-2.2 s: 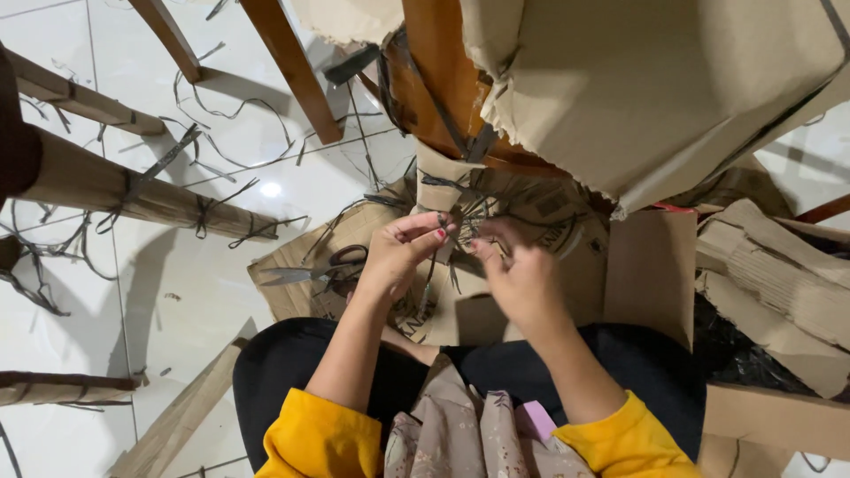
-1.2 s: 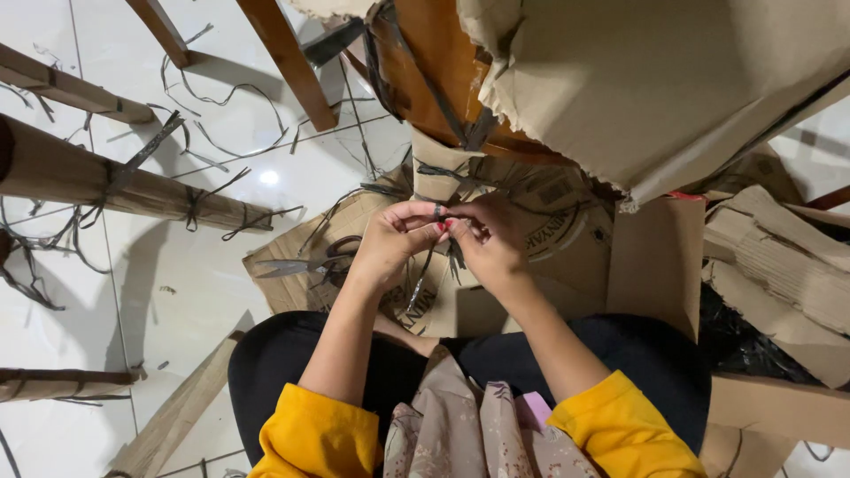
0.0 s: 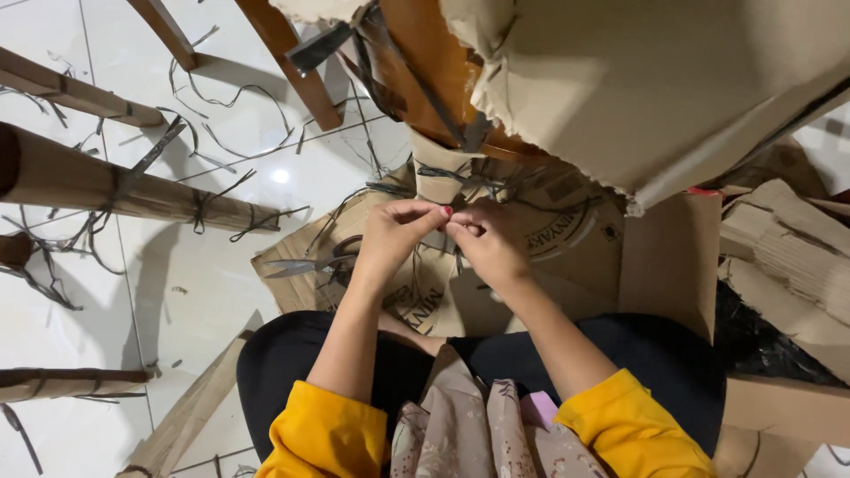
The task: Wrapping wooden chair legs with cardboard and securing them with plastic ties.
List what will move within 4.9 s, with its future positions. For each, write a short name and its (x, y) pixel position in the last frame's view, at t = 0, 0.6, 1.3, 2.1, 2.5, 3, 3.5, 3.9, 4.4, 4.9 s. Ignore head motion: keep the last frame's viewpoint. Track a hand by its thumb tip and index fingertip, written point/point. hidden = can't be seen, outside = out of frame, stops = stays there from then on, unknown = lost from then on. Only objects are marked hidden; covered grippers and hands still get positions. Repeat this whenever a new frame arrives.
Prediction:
black plastic tie: (448, 223) (446, 227) (445, 224) (447, 214) (448, 209) stops
left hand: (447, 214)/(448, 209) (450, 215)/(443, 206) (447, 210)/(441, 204) (442, 215)/(437, 209) (443, 218)/(437, 207) (436, 215)/(434, 213) (419, 205)/(421, 197) (409, 201)/(411, 192) (453, 328)/(446, 305) (451, 313)/(446, 293)
right hand: (448, 235)/(450, 229) (440, 240)/(444, 219) (429, 234)/(435, 219) (445, 215)/(445, 207) (448, 211)/(448, 216) (449, 212)/(448, 218) (460, 218)/(461, 210) (487, 212)/(489, 211) (508, 270)/(519, 279) (538, 281)/(538, 269)

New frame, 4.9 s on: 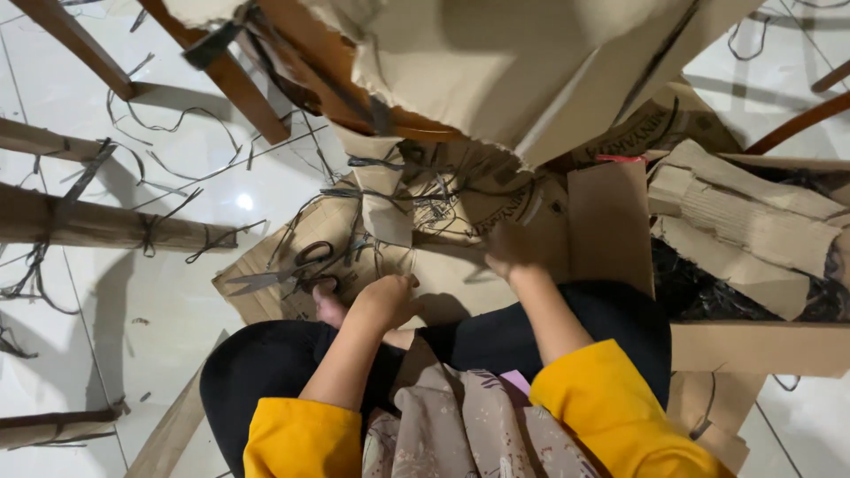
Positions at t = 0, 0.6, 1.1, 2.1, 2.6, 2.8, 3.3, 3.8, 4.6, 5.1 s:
black plastic tie: hidden hidden hidden (767, 322) (690, 309) (711, 287) (610, 282) (504, 250) (434, 258) (431, 250)
left hand: (420, 305)/(415, 287) (542, 341)/(554, 340) (666, 336)/(689, 348) (677, 325)/(710, 301) (664, 308)/(676, 308) (669, 308)/(695, 291) (578, 293)/(570, 304) (443, 317)/(437, 271) (470, 257)/(470, 268) (444, 250)/(452, 265)
right hand: (499, 263)/(499, 252) (658, 310)/(650, 300) (662, 306)/(671, 279) (695, 325)/(677, 313) (684, 310)/(685, 302) (720, 299)/(720, 292) (626, 296)/(626, 284) (517, 248)/(530, 273) (477, 285)/(483, 260) (450, 267)/(439, 239)

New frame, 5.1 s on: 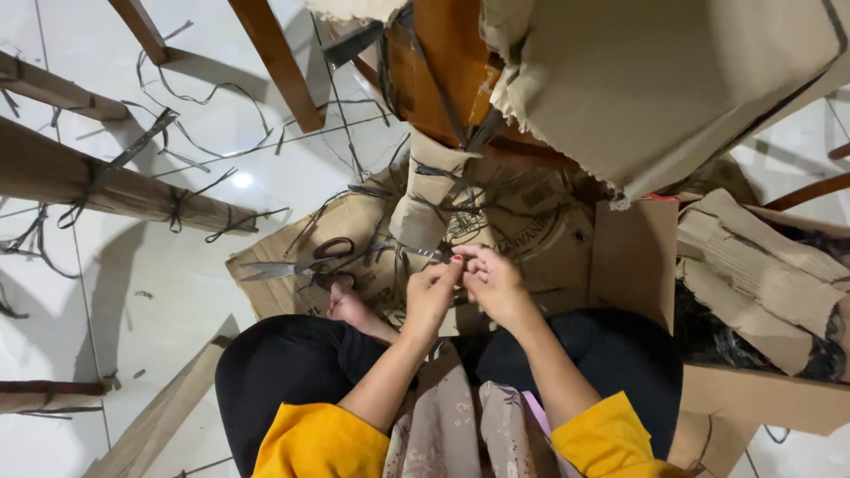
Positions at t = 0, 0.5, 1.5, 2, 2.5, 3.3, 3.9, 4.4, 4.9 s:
black plastic tie: (449, 259) (451, 262) (418, 212) (429, 253) (443, 250) (439, 242) (436, 239) (433, 240) (422, 248)
left hand: (463, 261)/(468, 277) (369, 211)/(377, 204) (400, 206)/(397, 197) (422, 254)/(416, 250) (438, 251)/(430, 250) (425, 244)/(425, 231) (429, 241)/(424, 232) (416, 241)/(415, 243) (409, 229)/(407, 235)
right hand: (465, 279)/(457, 249) (527, 247)/(532, 240) (455, 222)/(458, 203) (453, 241)/(461, 240) (447, 259)/(446, 257) (440, 248)/(443, 243) (430, 243)/(436, 238) (445, 245)/(440, 242) (446, 264)/(437, 265)

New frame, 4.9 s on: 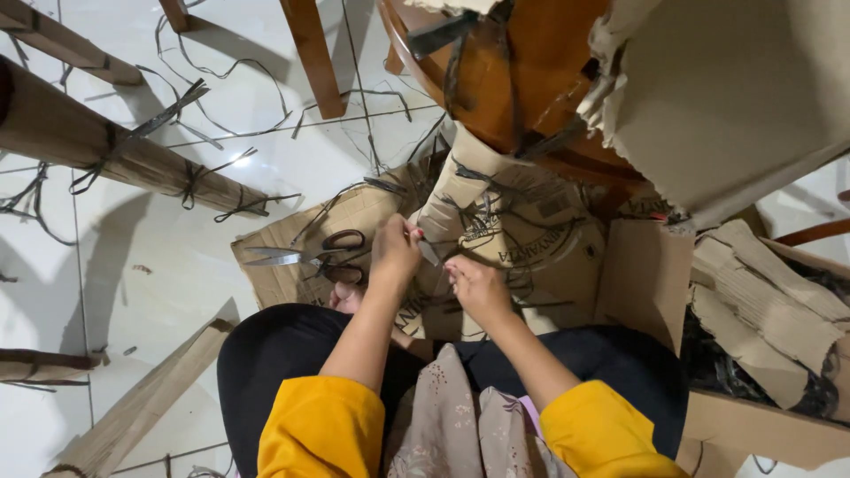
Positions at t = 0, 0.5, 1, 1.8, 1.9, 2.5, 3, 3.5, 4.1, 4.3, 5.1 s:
black plastic tie: (429, 251) (419, 242) (429, 249) (443, 242) (443, 243) (442, 243) (440, 241) (441, 245) (438, 237) stops
left hand: (417, 230)/(415, 235) (396, 217)/(407, 222) (406, 240)/(408, 236) (438, 237)/(439, 238) (437, 238)/(436, 236) (443, 241)/(443, 237) (440, 241)/(438, 233) stops
right hand: (452, 269)/(442, 269) (436, 285)/(428, 291) (468, 249)/(458, 241) (458, 253)/(451, 260) (460, 253)/(455, 260) (448, 252)/(450, 259) (437, 252)/(444, 247) (433, 260)/(441, 259) (437, 250)/(437, 242) (441, 243)/(439, 240) (439, 243)/(443, 239)

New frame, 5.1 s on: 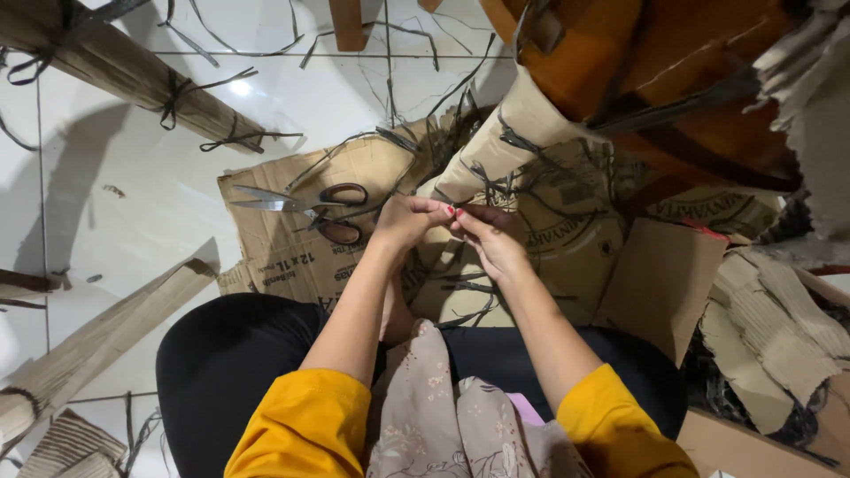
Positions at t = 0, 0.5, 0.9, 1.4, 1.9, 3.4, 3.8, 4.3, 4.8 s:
left hand: (454, 212)/(450, 209) (450, 216)/(449, 211) (451, 215)/(450, 209) (449, 215)/(449, 209) (454, 219)/(452, 214) (442, 204)/(441, 195) (442, 247)/(443, 241) (440, 324)/(447, 320) (449, 310)/(478, 311)
right hand: (453, 214)/(457, 210) (457, 213)/(468, 210) (457, 217)/(467, 214) (455, 209)/(465, 203) (458, 208)/(468, 201) (476, 219)/(499, 222) (468, 247)/(481, 232) (453, 297)/(449, 251) (473, 255)/(467, 256)

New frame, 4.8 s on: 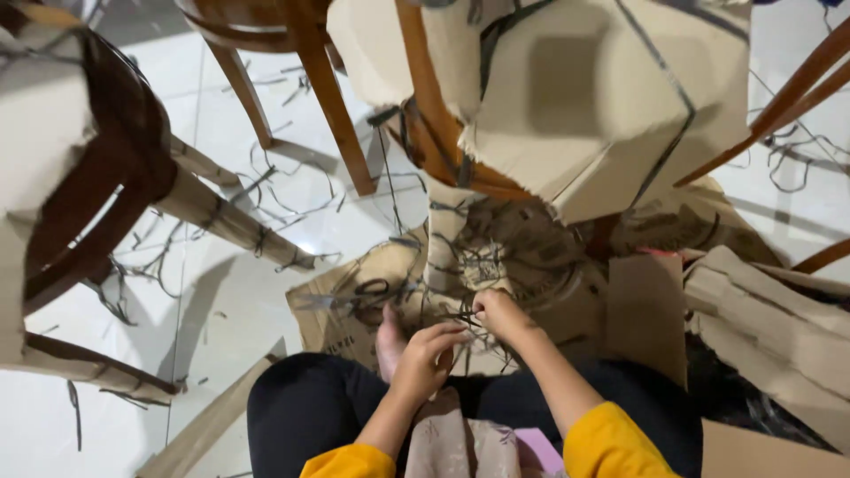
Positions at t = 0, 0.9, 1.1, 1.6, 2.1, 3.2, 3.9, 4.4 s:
wooden chair wrapped in cardboard: (558, 100) (558, 100) (562, 57) (569, 50) (529, 68) (565, 81) (529, 62) (510, 64)
left hand: (451, 344)/(471, 339) (531, 324)/(566, 306) (539, 301)/(573, 276) (551, 255)/(523, 203) (501, 271)/(468, 213) (479, 254)/(471, 171) (436, 228)/(410, 144) (417, 228)/(389, 152)
right hand: (479, 315)/(475, 317) (592, 214)/(621, 209) (609, 187)/(648, 173) (602, 170)/(629, 153) (549, 216)/(592, 192) (570, 244)/(628, 200) (515, 223)/(571, 196) (491, 229)/(542, 200)

